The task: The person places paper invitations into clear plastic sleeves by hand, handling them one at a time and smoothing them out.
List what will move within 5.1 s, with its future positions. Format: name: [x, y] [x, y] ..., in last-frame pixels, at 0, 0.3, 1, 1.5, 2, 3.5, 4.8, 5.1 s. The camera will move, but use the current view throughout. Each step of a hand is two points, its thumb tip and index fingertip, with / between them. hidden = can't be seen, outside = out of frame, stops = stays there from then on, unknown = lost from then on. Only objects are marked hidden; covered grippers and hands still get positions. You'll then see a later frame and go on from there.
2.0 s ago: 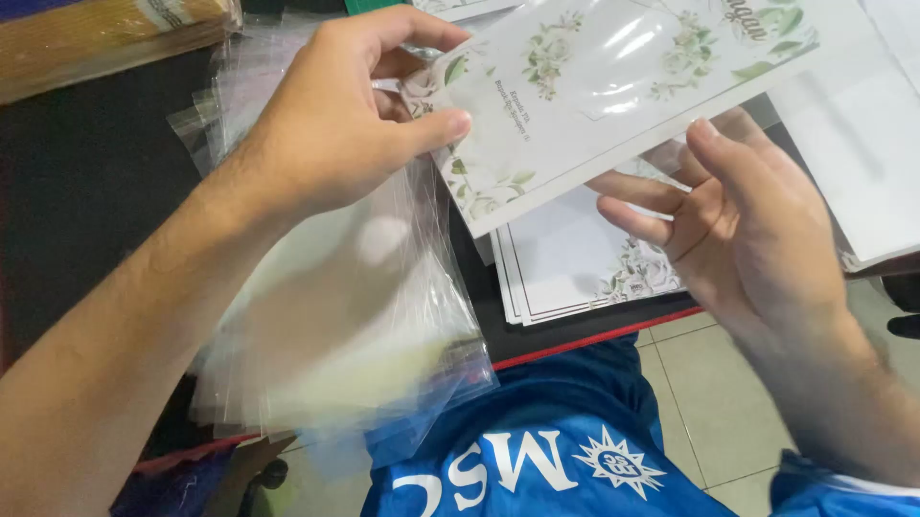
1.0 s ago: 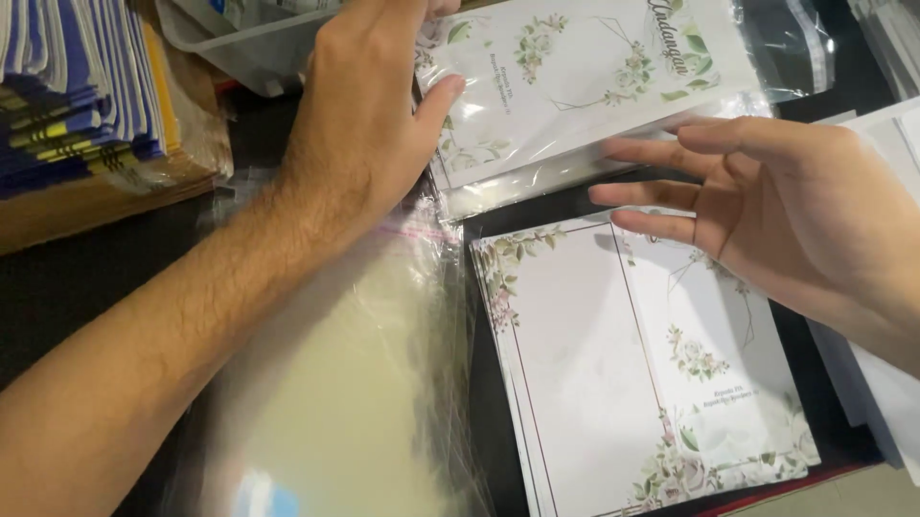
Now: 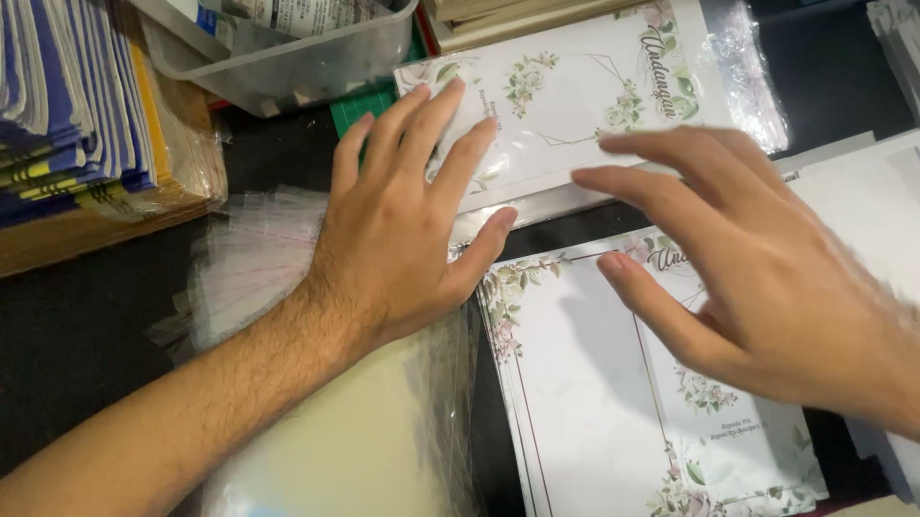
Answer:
left hand: [506, 213]/[486, 124] [491, 199]/[485, 137] [490, 198]/[488, 136] [500, 182]/[486, 139] [554, 253]/[532, 164] [509, 306]/[502, 229] [303, 405]/[302, 370] [316, 392]/[295, 337]
right hand: [608, 261]/[587, 169] [533, 210]/[491, 117] [601, 173]/[595, 66] [594, 185]/[585, 114] [583, 223]/[581, 109] [663, 417]/[641, 298] outside/[602, 471] [606, 515]/[604, 466]

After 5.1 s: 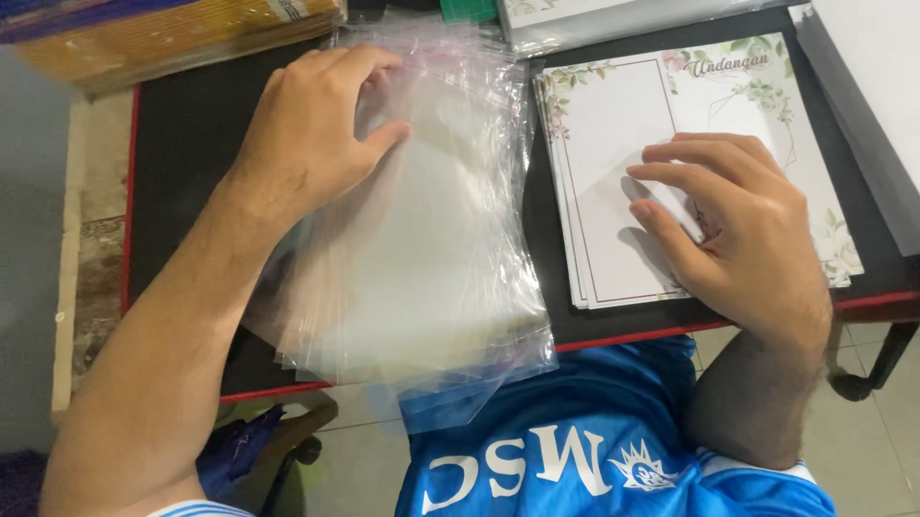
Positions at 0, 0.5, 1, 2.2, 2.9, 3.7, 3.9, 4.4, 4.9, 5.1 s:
floral invitation card: [690, 172] [690, 172] [690, 172] [635, 210] [601, 199] [547, 130] [445, 62] [535, 178] [598, 169] [619, 180]
folded white paper insert: [880, 86] [880, 86] [880, 86] [880, 86] [880, 86] outside outside [649, 163] [621, 256] hidden
left hand: [406, 132]/[400, 69] [388, 102]/[403, 27] [495, 195]/[527, 129] [593, 287]/[622, 270] [569, 247]/[606, 267] [507, 201]/[498, 166] [468, 154]/[409, 74] [510, 220]/[500, 145] [544, 292]/[564, 207] [545, 240]/[569, 206]
right hand: [635, 207]/[636, 176] [684, 190]/[690, 182] [673, 317]/[672, 249] [646, 314]/[647, 293] outside outside outside [602, 246]/[589, 248] [540, 308]/[541, 301] [527, 318]/[541, 311]

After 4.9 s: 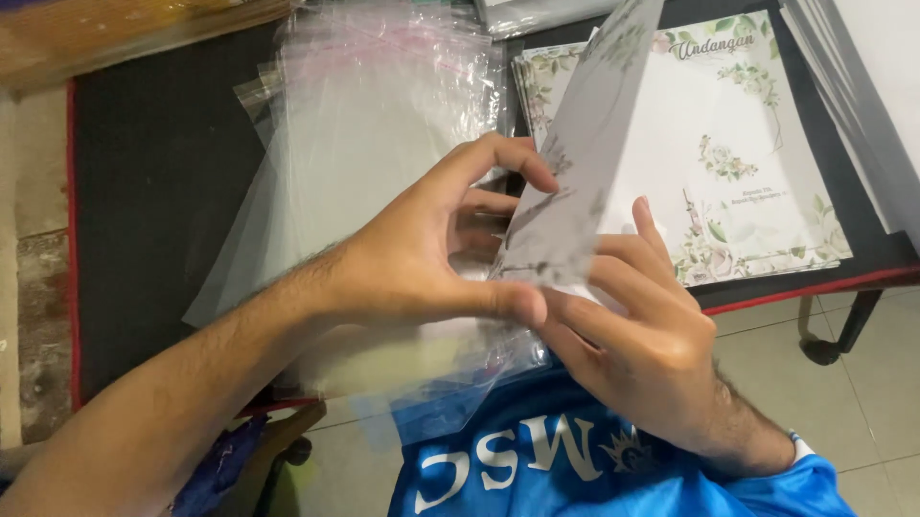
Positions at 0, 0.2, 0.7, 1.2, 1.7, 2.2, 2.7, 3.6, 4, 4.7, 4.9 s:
floral invitation card: [582, 151] [599, 164] [583, 129] [645, 153] [641, 163] [628, 165] [631, 183] [633, 229] [600, 263] [578, 352] [514, 310]
left hand: [536, 295]/[551, 196] [532, 233]/[555, 194] [509, 198]/[533, 122] [531, 331]/[574, 168] [540, 336]/[563, 147] [549, 353]/[575, 136] [551, 298]/[555, 120] [535, 261]/[509, 279] [505, 249]/[457, 283] [512, 311]/[446, 328] [455, 263]/[395, 296]
right hand: [529, 305]/[529, 297] [516, 316]/[530, 308] [685, 262]/[793, 134] [659, 215]/[672, 130] [669, 217]/[671, 136] [657, 223]/[653, 142] [676, 214]/[683, 135] [750, 180]/[758, 117] [798, 180]/[854, 75] [574, 299]/[576, 302] [706, 251]/[698, 240]

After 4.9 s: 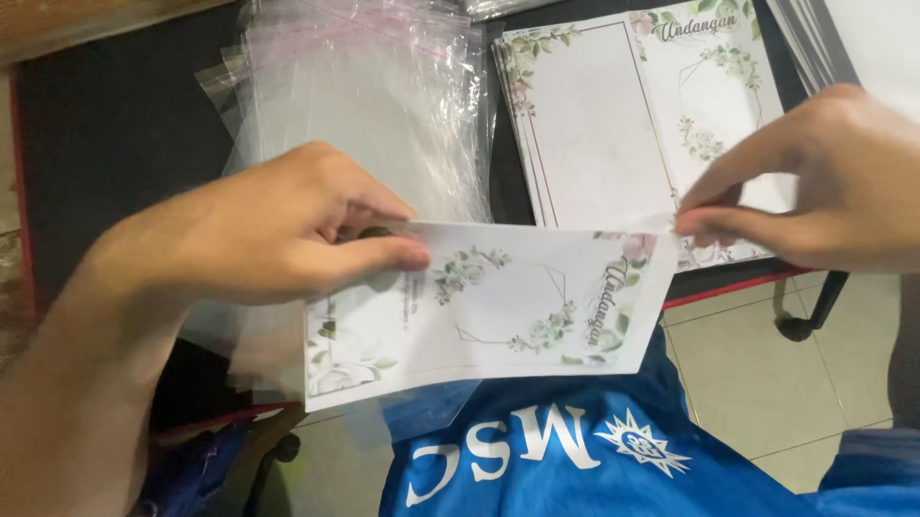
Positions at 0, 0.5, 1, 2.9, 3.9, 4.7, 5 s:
floral invitation card: [496, 306] [623, 168] [675, 122] hidden [703, 96] [742, 88] [754, 81]
clear plastic sleeve: hidden hidden [346, 210] [265, 193] [339, 187] [426, 195] [425, 196]
left hand: [432, 262]/[371, 298] [491, 228]/[501, 251] [341, 135]/[222, 47] [228, 26]/outside [381, 127]/outside [562, 210]/[588, 182] [586, 223]/[605, 195]
right hand: [686, 241]/[678, 230] [672, 238]/[633, 212] [704, 159]/[720, 197] unknown

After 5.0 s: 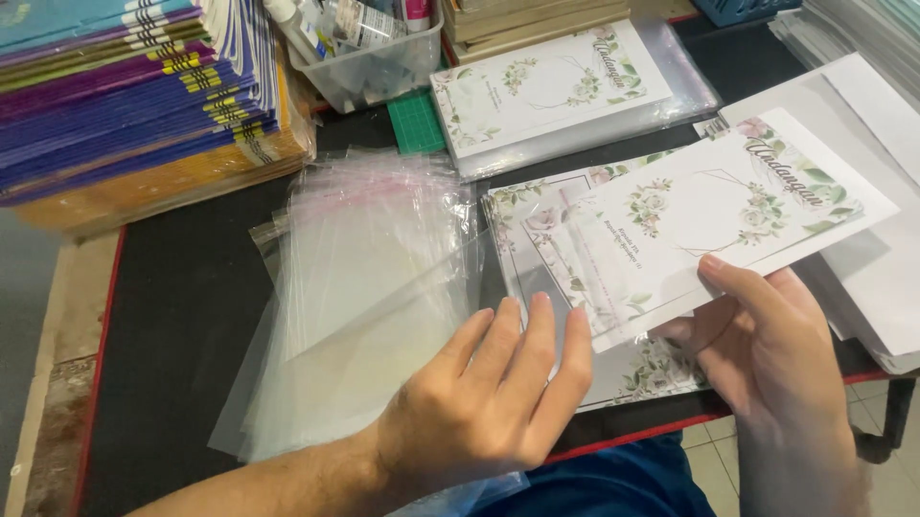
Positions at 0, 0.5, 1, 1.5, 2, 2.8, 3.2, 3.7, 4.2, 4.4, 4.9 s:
floral invitation card: [704, 218] [690, 219] [655, 236] [619, 253] [586, 263] [590, 258] [559, 275] [517, 303] [493, 321] [488, 322] [508, 316]
clear plastic sleeve: [438, 316] [434, 319] [444, 312] [443, 316] [431, 310] [447, 303] [483, 309] [491, 319] [497, 328] [497, 327] [535, 307]
left hand: [558, 344]/[576, 319] [581, 370]/[594, 337] [585, 381]/[602, 342] [566, 409]/[589, 351] [558, 377]/[574, 336] [533, 255]/[536, 216] [570, 260]/[571, 228] [592, 267]/[587, 220] [608, 265]/[606, 221] [612, 266]/[612, 212] [630, 260]/[636, 225]
right hand: [697, 262]/[677, 228] [677, 270]/[654, 237] [708, 261]/[654, 234] [708, 262]/[658, 247] [717, 268]/[654, 250] [698, 270]/[684, 207] [683, 293]/[657, 264] [653, 310]/[648, 279] [625, 329]/[639, 323] [619, 335]/[631, 321] [643, 314]/[646, 310]

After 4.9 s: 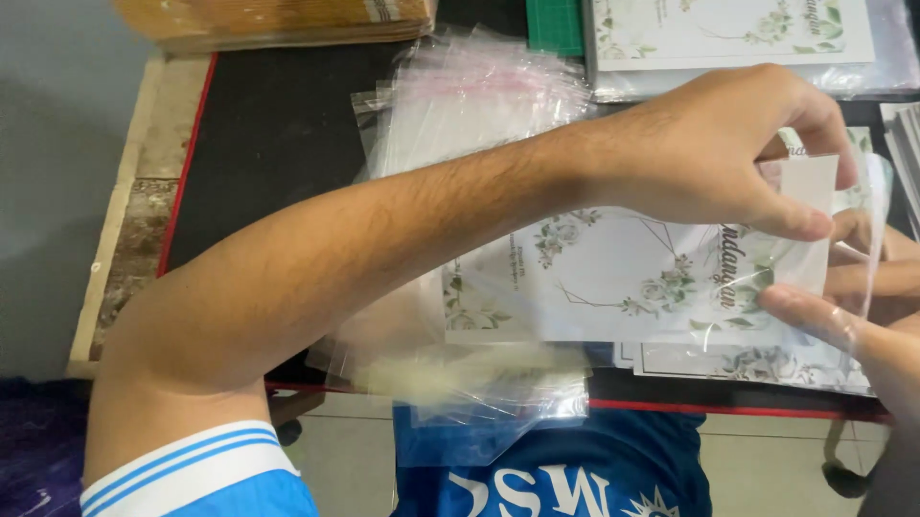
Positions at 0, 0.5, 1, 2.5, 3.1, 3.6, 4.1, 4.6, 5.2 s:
floral invitation card: [618, 258] [581, 259] [636, 224] [637, 212] [754, 116] outside outside outside outside
clear plastic sleeve: [640, 258] [622, 261] [664, 231] [661, 220] [776, 118] outside outside stops
left hand: [828, 231]/[846, 194] [837, 234]/[849, 179] [670, 226]/[666, 167] [686, 220]/[700, 172] [834, 9]/outside [726, 0]/outside [650, 73]/[656, 9] [653, 80]/[658, 3] [637, 41]/[675, 5]
right hand: [769, 297]/[773, 294] [737, 290]/[750, 291] [786, 266]/[775, 284] [818, 303]/[886, 294] [889, 172]/[908, 147] [846, 44]/[858, 32] [798, 68]/[799, 41] [767, 39]/outside [735, 47]/outside

